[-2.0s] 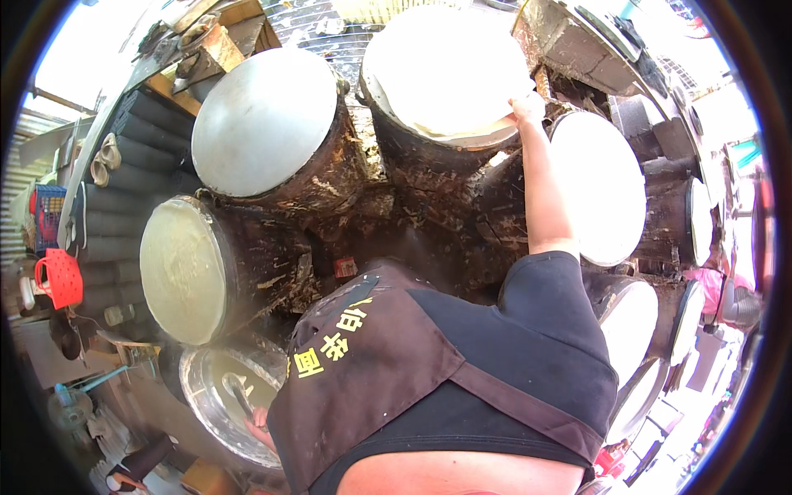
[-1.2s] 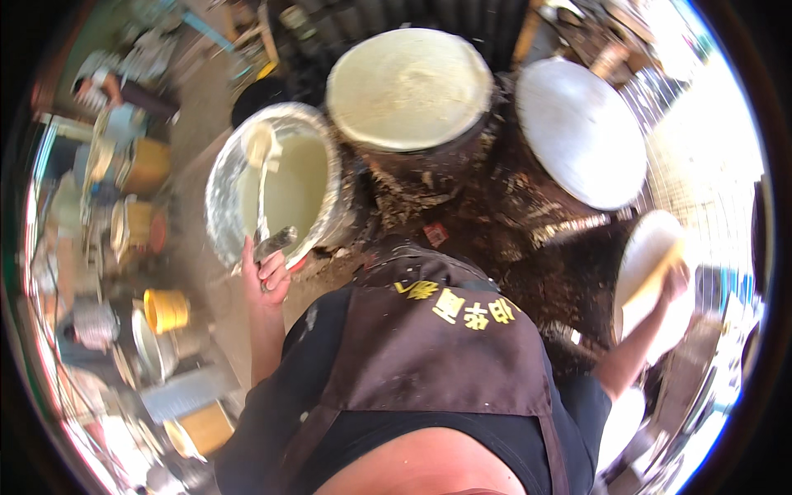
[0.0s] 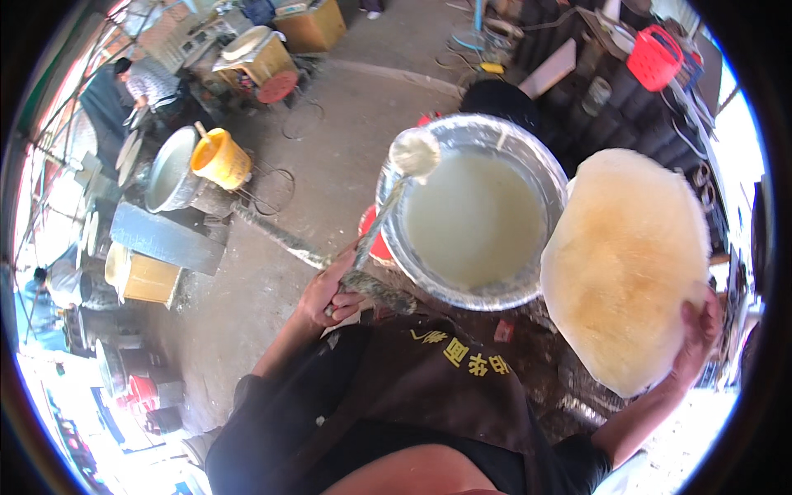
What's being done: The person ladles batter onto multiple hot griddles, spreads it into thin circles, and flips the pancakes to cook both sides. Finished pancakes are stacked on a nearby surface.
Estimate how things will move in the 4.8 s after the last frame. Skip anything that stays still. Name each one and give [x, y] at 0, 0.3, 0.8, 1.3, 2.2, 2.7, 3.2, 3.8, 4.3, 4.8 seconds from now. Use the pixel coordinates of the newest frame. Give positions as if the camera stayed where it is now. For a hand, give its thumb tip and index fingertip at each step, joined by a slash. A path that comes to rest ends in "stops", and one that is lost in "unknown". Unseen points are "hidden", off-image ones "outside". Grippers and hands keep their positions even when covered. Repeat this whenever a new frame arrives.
long-handled metal ladle: [389, 204] [302, 194] [219, 161] [233, 71] [238, 20] [244, 7] [247, 3] [264, 2] outside outside
long batter-crusted spreading blade: [316, 260] [247, 255] [186, 204] [202, 105] [218, 36] [232, 18] [239, 5] [245, 14] [260, 12] [361, 25]
thin round pancake: [625, 270] [514, 181] [324, 97] [302, 40] outside outside outside stops
left hand: [351, 254]/[366, 241] [275, 248]/[291, 237] [201, 194]/[217, 189] [216, 95]/[228, 95] [227, 29]/[233, 32] [238, 14]/[241, 16] [242, 3]/[244, 8] [254, 8]/[259, 12] [274, 8]/[282, 10] [297, 5]/[308, 5]
right hand: [688, 309]/[698, 290] [596, 184]/[596, 163] [455, 73]/[456, 59] [382, 42]/[383, 36] outside outside outside [334, 36]/[336, 36] [276, 9]/[275, 5] [347, 37]/[354, 35]

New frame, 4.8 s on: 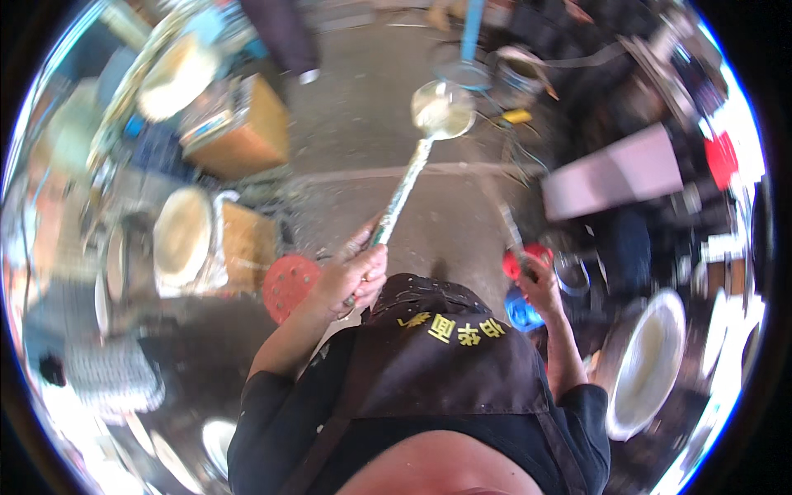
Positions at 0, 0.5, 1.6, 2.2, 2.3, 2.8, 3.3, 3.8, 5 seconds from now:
long-handled metal ladle: [411, 177] [551, 332] [636, 403] [644, 420] [649, 426] [679, 425] [666, 403] [665, 407] [667, 399]
long batter-crusted spreading blade: [511, 229] [556, 357] [530, 409] [540, 415] [544, 429] [601, 480] [662, 436] [654, 426] [648, 427]
thin round pancake: [712, 335] [712, 335] [712, 335] [712, 335] [712, 335] [712, 335] [712, 335] [712, 335] [722, 389]
left hand: [381, 251]/[385, 217] [494, 356]/[511, 335] [623, 418]/[621, 404] [628, 436]/[629, 430] [631, 438]/[632, 439] [655, 436]/[648, 444] [653, 414]/[654, 414] [655, 424]/[650, 420] [653, 420]/[651, 426]
right hand: [514, 278]/[513, 259] [515, 425]/[534, 413] [512, 419]/[517, 420] [525, 429]/[525, 426] [526, 447]/[527, 442] outside/[575, 492] [631, 466]/[640, 458] [647, 445]/[652, 434] [711, 400]/[712, 401]

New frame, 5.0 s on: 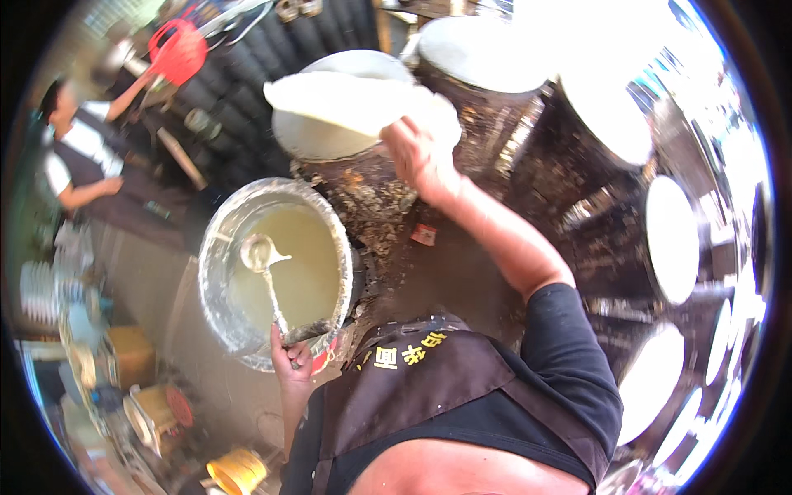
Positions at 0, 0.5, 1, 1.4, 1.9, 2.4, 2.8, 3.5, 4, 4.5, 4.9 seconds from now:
long-handled metal ladle: [270, 287] [265, 271] [290, 264] [298, 268] [289, 291] [278, 304] [285, 298] [307, 269] [304, 294] [301, 319] [309, 311]
long batter-crusted spreading blade: [304, 332] [274, 280] [293, 265] [293, 274] [292, 285] [281, 296] [283, 293] hidden hidden [318, 338] [282, 342]
thin round pancake: [361, 105] [489, 336] [571, 464] [525, 458] [552, 479] [552, 479] [552, 479] [552, 479] [552, 479] hidden hidden
thin round pancake: [650, 381] [650, 381] [650, 381] [650, 381] [650, 381] [661, 372] [672, 403] [532, 471] [528, 469] [544, 477] hidden
left hand: [272, 328]/[284, 335] [254, 281]/[258, 300] [286, 264]/[279, 279] [296, 265]/[289, 280] [277, 290]/[276, 305] [264, 309]/[265, 322] [268, 299]/[269, 319] [308, 256]/[302, 275] [307, 263]/[300, 281] [290, 329]/[295, 347] [306, 334]/[318, 338]
right hand: [388, 146]/[387, 143] [501, 337]/[502, 333] outside [489, 493]/[486, 492] [602, 415]/[618, 408] [655, 390]/[652, 387] [677, 422]/[676, 422] outside [481, 478]/[480, 477] [495, 382]/[494, 382] [330, 361]/[321, 341]

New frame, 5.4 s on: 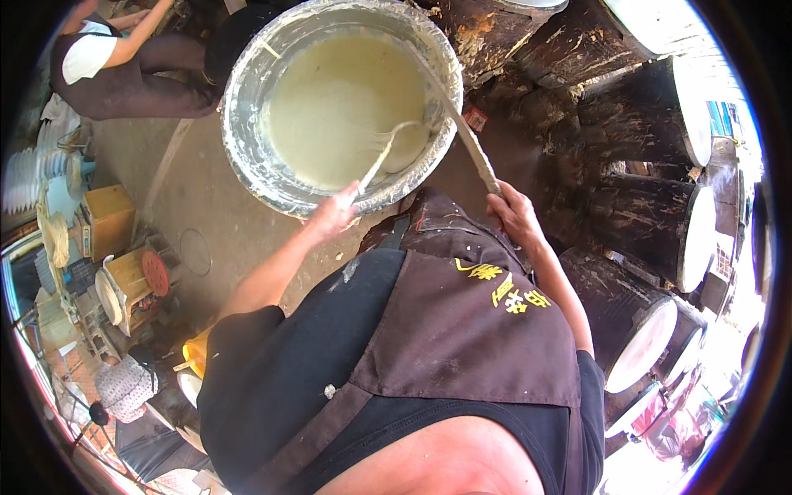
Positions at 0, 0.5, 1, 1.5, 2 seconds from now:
long-handled metal ladle: [380, 158] [381, 131] [397, 176] [383, 150] [383, 150]
long batter-crusted spreading blade: [464, 130] [472, 139] [472, 153] [490, 156] [490, 159]
left hand: [350, 204]/[351, 177] [358, 173]/[359, 150] [392, 216]/[390, 197] [363, 206]/[362, 182] [371, 187]/[369, 164]
right hand: [491, 198]/[488, 183] [508, 224]/[508, 198] [518, 223]/[516, 195] [527, 227]/[527, 201] [524, 235]/[525, 210]

